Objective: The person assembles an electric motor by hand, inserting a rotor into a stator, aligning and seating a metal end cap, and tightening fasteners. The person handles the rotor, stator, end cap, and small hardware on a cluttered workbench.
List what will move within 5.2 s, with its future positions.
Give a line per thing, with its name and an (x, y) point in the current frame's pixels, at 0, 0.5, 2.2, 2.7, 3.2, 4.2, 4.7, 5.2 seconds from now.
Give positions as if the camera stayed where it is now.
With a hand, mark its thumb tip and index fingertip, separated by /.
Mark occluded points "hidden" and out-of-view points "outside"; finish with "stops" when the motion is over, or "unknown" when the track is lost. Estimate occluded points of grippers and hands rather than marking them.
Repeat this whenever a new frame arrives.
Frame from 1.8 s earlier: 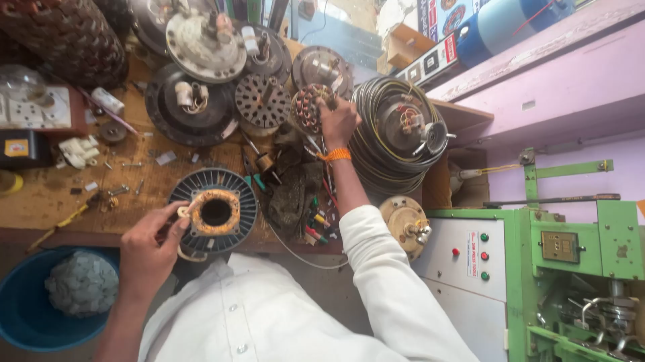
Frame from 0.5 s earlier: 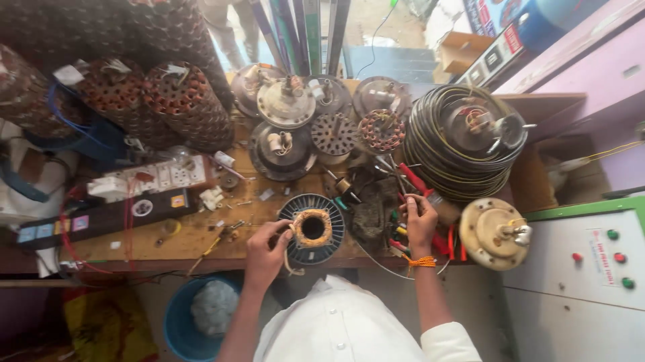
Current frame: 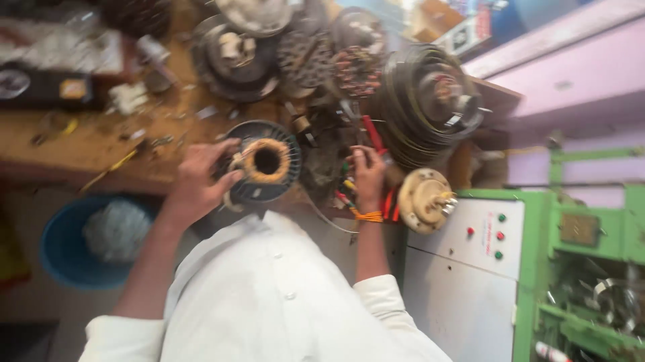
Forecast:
copper-wound stator with lead wires: (265, 162) (273, 163) (282, 157) stops
large metal end cap with side pin: (465, 107) (465, 107) (465, 107) (465, 107) (465, 107) (465, 107) (465, 107) (492, 114)
dirty dark rag: (324, 156) (324, 156) (324, 156) (324, 156) (338, 155) (412, 142) (393, 141) (393, 141)
left hand: (238, 177)/(233, 146) (191, 163)/(200, 161) unknown
right hand: (357, 153)/(352, 152) (350, 151)/(344, 148) (448, 191)/(444, 189) (435, 174)/(425, 174) (376, 143)/(376, 130) (427, 158)/(432, 152) (498, 136)/(512, 135) (471, 123)/(520, 113)

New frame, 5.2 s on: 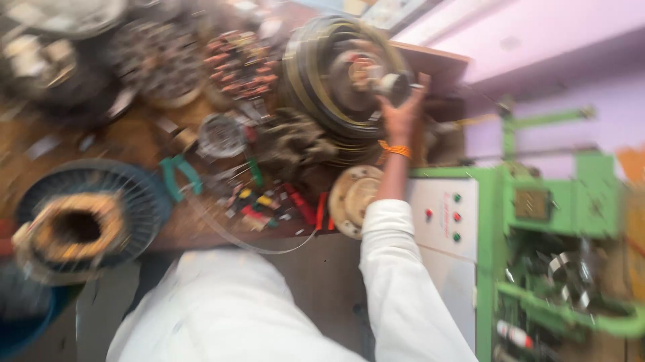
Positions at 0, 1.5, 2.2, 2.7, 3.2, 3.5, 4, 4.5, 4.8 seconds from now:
copper-wound stator with lead wires: (76, 229) (81, 224) outside (31, 262) outside outside (56, 182) (52, 188) (53, 189)
rotor with steel shaft: (181, 138) (181, 138) (181, 138) (181, 138) (181, 138) (181, 138) (181, 138) (181, 138) (193, 143)
large metal end cap with side pin: (396, 88) (180, 217) (54, 249) (67, 245) stops
left hand: outside/(2, 205) (61, 277)/(59, 199) outside (1, 318)/outside outside outside (44, 218)/(11, 172) (34, 229)/(7, 170) (7, 229)/outside
right hand: (380, 100)/(432, 79) (199, 253)/(170, 177) (104, 278)/outside (80, 308)/(36, 251) (177, 231)/(169, 211) (221, 201)/(214, 190) (262, 211)/(256, 202) (179, 168)/(189, 132) (181, 162)/(185, 126)

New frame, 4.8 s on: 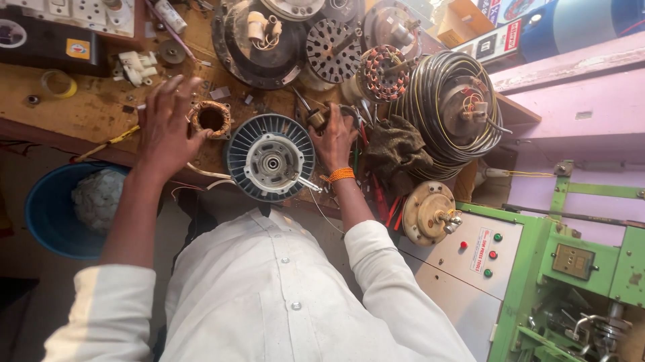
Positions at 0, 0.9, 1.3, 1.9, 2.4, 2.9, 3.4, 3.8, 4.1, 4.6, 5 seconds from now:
rotor with steel shaft: (317, 119) (319, 168) (294, 168) (225, 176) (232, 172) (245, 166) (231, 174) (249, 167) (255, 164) (266, 158) (268, 158)
left hand: (207, 136)/(195, 81) (247, 159)/(245, 159) (245, 158)/(244, 158) (278, 198)/(255, 122) (283, 196)/(244, 116) (284, 196)/(247, 117) (278, 198)/(247, 123) (282, 195)/(248, 128) (283, 191)/(249, 130) stops
right hand: (311, 130)/(331, 102) (339, 182)/(340, 147) (322, 177)/(317, 143) (269, 179)/(257, 145) (265, 177)/(265, 144) (254, 173)/(273, 152) (274, 177)/(265, 158) (284, 167)/(281, 157) (288, 163)/(277, 154) (286, 168)/(292, 146) (293, 156)/(285, 152)

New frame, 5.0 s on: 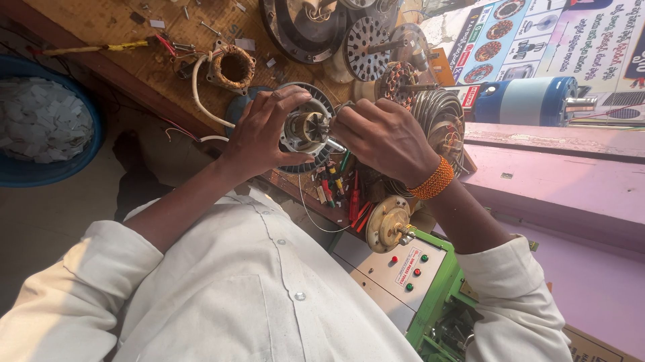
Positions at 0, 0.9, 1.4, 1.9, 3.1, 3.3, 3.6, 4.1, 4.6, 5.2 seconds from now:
copper-wound stator with lead wires: (233, 68) (233, 68) (233, 68) (237, 60) (250, 51) (293, 84) (317, 101) (331, 120) (327, 119) (324, 120)
left hand: (312, 162)/(305, 96) (311, 159)/(301, 97) (285, 123)/(254, 48) (224, 82)/(255, 28) (267, 106)/(268, 5) (302, 129)/(318, 48) (319, 140)/(346, 69) (323, 149)/(360, 86) (323, 148)/(355, 89) (317, 148)/(348, 89)
right hand: (342, 134)/(337, 127) (331, 138)/(340, 123) (345, 129)/(370, 136) (399, 163)/(388, 174) (408, 168)/(385, 179) (414, 177)/(390, 185) (422, 191)/(399, 199) (431, 202)/(406, 206) stops

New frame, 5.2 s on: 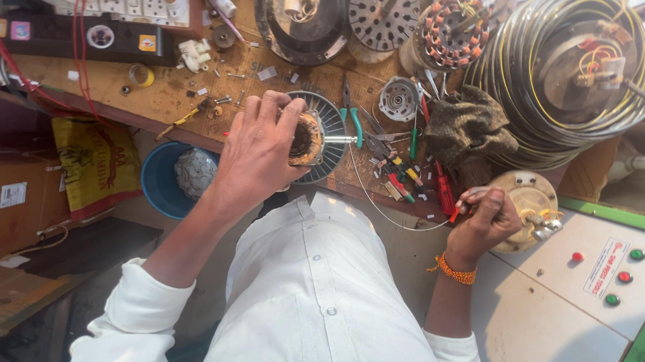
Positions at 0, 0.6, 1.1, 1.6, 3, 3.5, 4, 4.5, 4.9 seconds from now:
copper-wound stator with lead wires: (300, 139) (304, 141) (300, 139) (285, 143) (306, 144) stops
left hand: (302, 169)/(301, 102) (300, 173)/(305, 106) (301, 183)/(311, 97) (273, 188)/(240, 103) (297, 180)/(258, 106) (290, 180)/(269, 108) (252, 161)/(226, 119) (225, 177)/(212, 158) (197, 208)/(187, 189)
right hand: (499, 189)/(472, 203) (450, 178)/(437, 188) (451, 177)/(438, 187) (323, 187)/(327, 132) (299, 175)/(281, 115) (294, 181)/(281, 107) (357, 152)/(354, 143) (307, 147)/(288, 138) (308, 145)/(296, 137)

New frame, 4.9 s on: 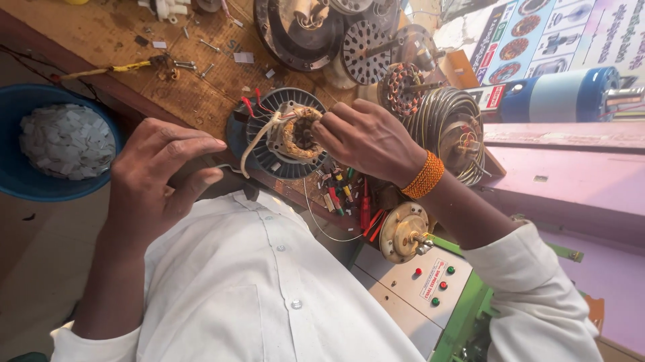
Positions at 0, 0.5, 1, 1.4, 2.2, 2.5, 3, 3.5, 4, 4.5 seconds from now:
copper-wound stator with lead wires: (298, 135) (298, 135) (318, 133) (318, 131) (318, 131) (318, 131) (324, 132) (328, 129) (325, 138) (326, 135)
rotor with steel shaft: (305, 133) (315, 137) (323, 133) (316, 135) (324, 135) (327, 135) (330, 136) (327, 133) (327, 138) (317, 134)
left hand: (225, 168)/(217, 144) (240, 136)/(243, 123) (318, 146)/(315, 121) (279, 104)/(297, 108) (200, 100)/(266, 116) (259, 94)/(279, 105) (317, 169)/(351, 95) (319, 170)/(346, 98) (305, 168)/(336, 98) (301, 173)/(344, 109)
right hand: (327, 135)/(322, 123) (329, 142)/(326, 121) (341, 137)/(336, 128) (337, 136)/(332, 130) (340, 138)/(346, 131) (344, 147)/(341, 131) (344, 140)/(343, 136) (338, 139)/(348, 135) (338, 144)/(349, 135) (379, 161)/(377, 159)

